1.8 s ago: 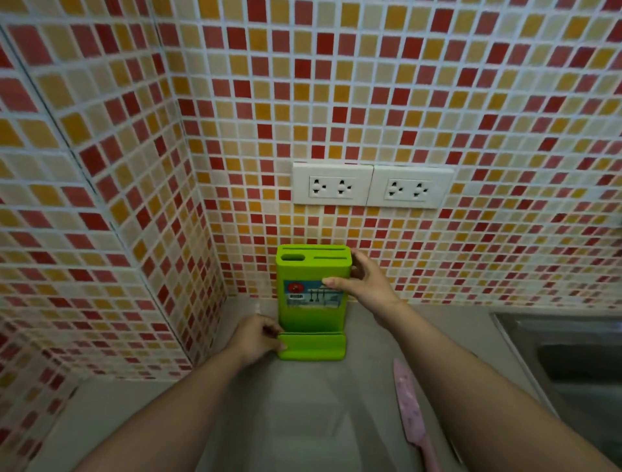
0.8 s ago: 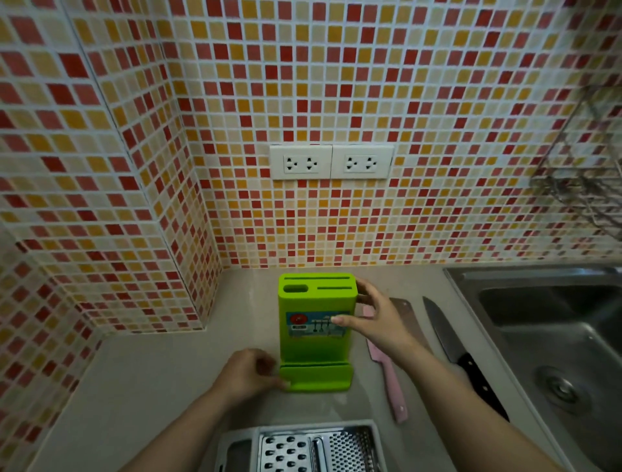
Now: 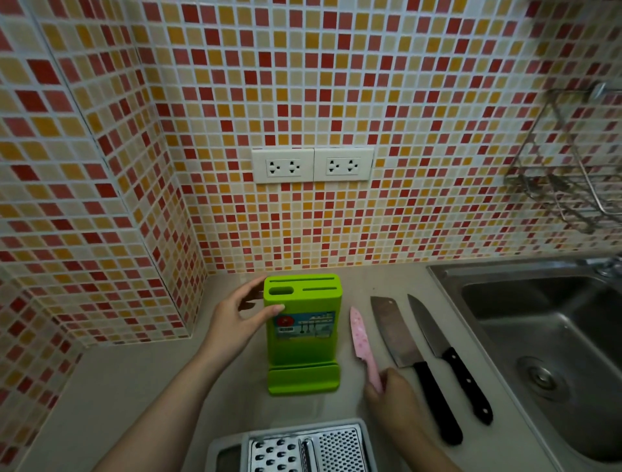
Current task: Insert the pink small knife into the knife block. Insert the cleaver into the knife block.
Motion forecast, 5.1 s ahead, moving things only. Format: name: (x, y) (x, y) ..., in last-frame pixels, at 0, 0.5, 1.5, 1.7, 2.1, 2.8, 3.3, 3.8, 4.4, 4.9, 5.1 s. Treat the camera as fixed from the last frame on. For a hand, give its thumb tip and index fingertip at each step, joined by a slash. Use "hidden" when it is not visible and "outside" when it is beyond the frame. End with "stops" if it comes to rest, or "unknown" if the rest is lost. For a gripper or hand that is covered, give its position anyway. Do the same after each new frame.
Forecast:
small pink knife: (366, 354) (386, 263) (292, 249) (280, 277) stops
black-handled cleaver: (416, 361) (416, 361) (416, 361) (416, 361) (416, 361) (419, 361) (409, 296) (356, 192) (334, 171) (322, 173) (322, 176)
right hand: (367, 385)/(375, 387) (400, 282)/(401, 278) (281, 220)/(286, 216) (263, 255)/(266, 249) (277, 273)/(279, 255) (424, 396)/(440, 400) (414, 332)/(428, 329) (395, 153)/(404, 151) (370, 90)/(375, 81) (348, 93)/(356, 86) (344, 97)/(351, 88)

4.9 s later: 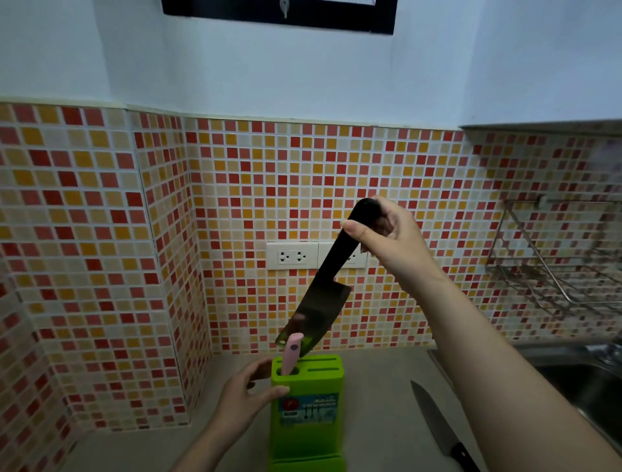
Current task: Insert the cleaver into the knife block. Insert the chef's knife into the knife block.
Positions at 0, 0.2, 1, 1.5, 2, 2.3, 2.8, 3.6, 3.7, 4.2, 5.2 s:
black-handled cleaver: (327, 277) (327, 279) (300, 324) stops
chef's knife with riveted black handle: (455, 445) (455, 445) (455, 445) (455, 445) (462, 446) (458, 440) (417, 327) (363, 288) (360, 290) (346, 307) (333, 342)
left hand: (290, 386)/(283, 357) (290, 386)/(285, 357) (291, 384)/(284, 356) (289, 387)/(281, 356) (287, 389)/(281, 359) (288, 390)/(281, 359) (291, 387)/(285, 359) (289, 387)/(282, 359) (290, 386)/(283, 358) (290, 385)/(283, 355) (270, 413)/(259, 386)
right hand: (343, 220)/(349, 215) (341, 223)/(346, 217) (286, 319)/(295, 312) (423, 414)/(429, 412) outside outside (443, 349)/(446, 340) (382, 235)/(388, 221) (377, 238)/(382, 224) (352, 259)/(355, 242) (346, 343)/(362, 296)

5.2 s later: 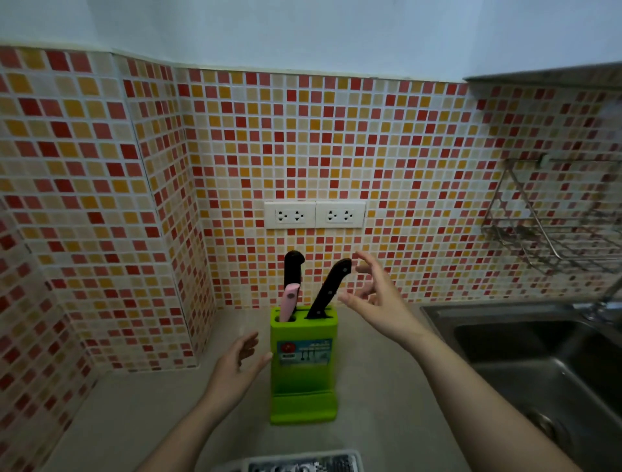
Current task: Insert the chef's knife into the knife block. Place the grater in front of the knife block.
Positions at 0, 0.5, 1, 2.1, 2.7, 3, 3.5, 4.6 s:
green knife block: (303, 365) (303, 365) (303, 365) (303, 365) (303, 365) (303, 365) (303, 358) (292, 299)
white-framed metal grater: (296, 464) outside outside (300, 367) (298, 378) stops
left hand: (269, 354)/(259, 333) outside/(221, 466) outside/(217, 458) (258, 371)/(234, 347) (252, 393)/(232, 360) (260, 428)/(233, 390) (304, 461)/(291, 408) (300, 364)/(284, 334)
right hand: (338, 290)/(355, 249) outside/(362, 455) outside/(362, 455) (337, 380)/(364, 351) (336, 392)/(359, 361) (333, 365)/(351, 327) (319, 331)/(326, 305) (303, 272)/(310, 254)

